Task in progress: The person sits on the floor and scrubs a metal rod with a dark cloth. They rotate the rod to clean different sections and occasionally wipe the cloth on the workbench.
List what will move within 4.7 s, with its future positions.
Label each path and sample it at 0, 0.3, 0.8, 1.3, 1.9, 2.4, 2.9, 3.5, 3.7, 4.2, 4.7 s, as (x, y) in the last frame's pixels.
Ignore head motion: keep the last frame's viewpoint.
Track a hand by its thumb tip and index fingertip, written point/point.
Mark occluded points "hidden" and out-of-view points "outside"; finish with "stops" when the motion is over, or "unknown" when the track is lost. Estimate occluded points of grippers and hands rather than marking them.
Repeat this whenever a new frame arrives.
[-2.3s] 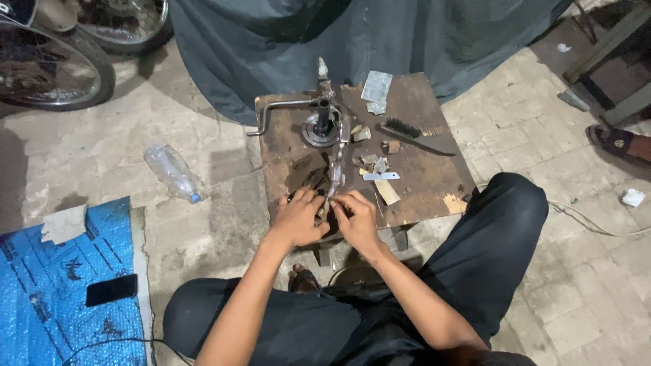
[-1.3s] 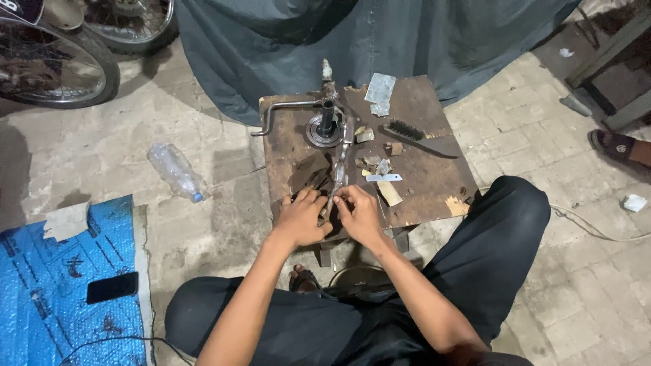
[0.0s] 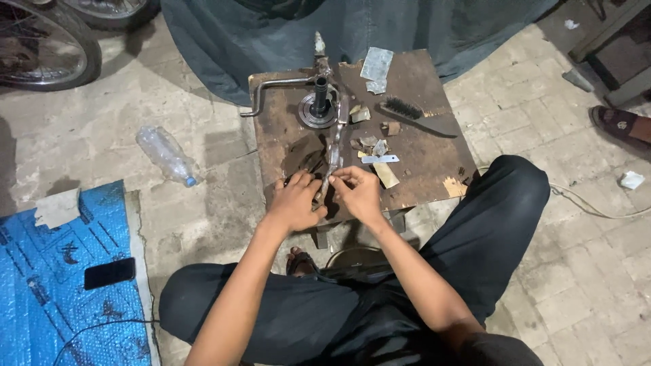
small dark scrubbing cloth: (332, 177) (328, 186) (331, 178) (329, 182) (325, 191) (324, 188) stops
right hand: (332, 180)/(333, 177) (328, 189)/(329, 184) (332, 181)/(333, 179) (328, 183)/(332, 180) (323, 193)/(326, 190) (323, 191)/(327, 188) (325, 187)/(329, 184) stops

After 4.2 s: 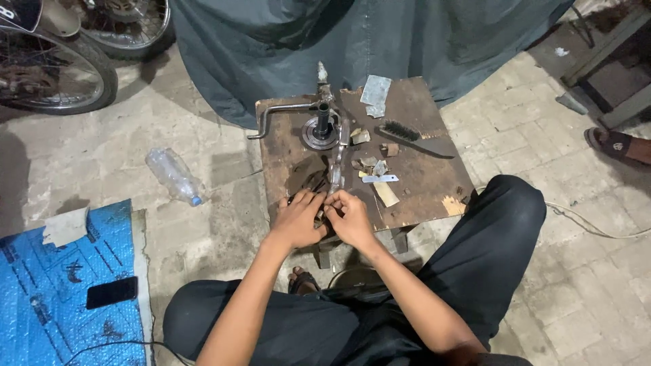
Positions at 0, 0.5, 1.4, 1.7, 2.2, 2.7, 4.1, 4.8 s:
left hand: (325, 227)/(324, 196) (326, 226)/(323, 198) (326, 226)/(321, 203) (326, 227)/(320, 210) (325, 227)/(320, 207) (325, 227)/(323, 198) stops

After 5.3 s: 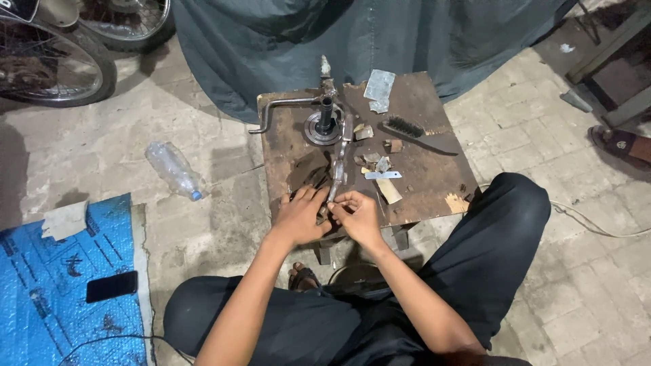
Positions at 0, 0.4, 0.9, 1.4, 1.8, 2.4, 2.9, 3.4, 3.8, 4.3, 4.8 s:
left hand: (329, 224)/(326, 192) (328, 223)/(326, 191) (327, 224)/(325, 191) (327, 224)/(326, 192) (327, 225)/(325, 193) (326, 224)/(323, 193) (324, 224)/(322, 193) (323, 226)/(321, 194) (323, 224)/(320, 193) (323, 226)/(319, 198) (308, 194)/(301, 177)

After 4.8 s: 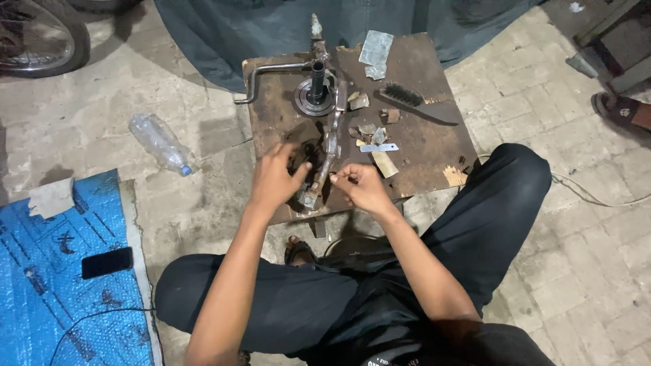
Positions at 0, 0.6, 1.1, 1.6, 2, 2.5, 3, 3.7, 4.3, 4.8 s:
left hand: (305, 166)/(297, 148) (299, 175)/(288, 167) (309, 162)/(309, 162) (326, 171)/(331, 169) (327, 169)/(321, 163) (322, 188)/(317, 172) (317, 169)/(314, 163) (304, 167)/(312, 163) (311, 183)/(312, 183) (300, 184)/(305, 183)

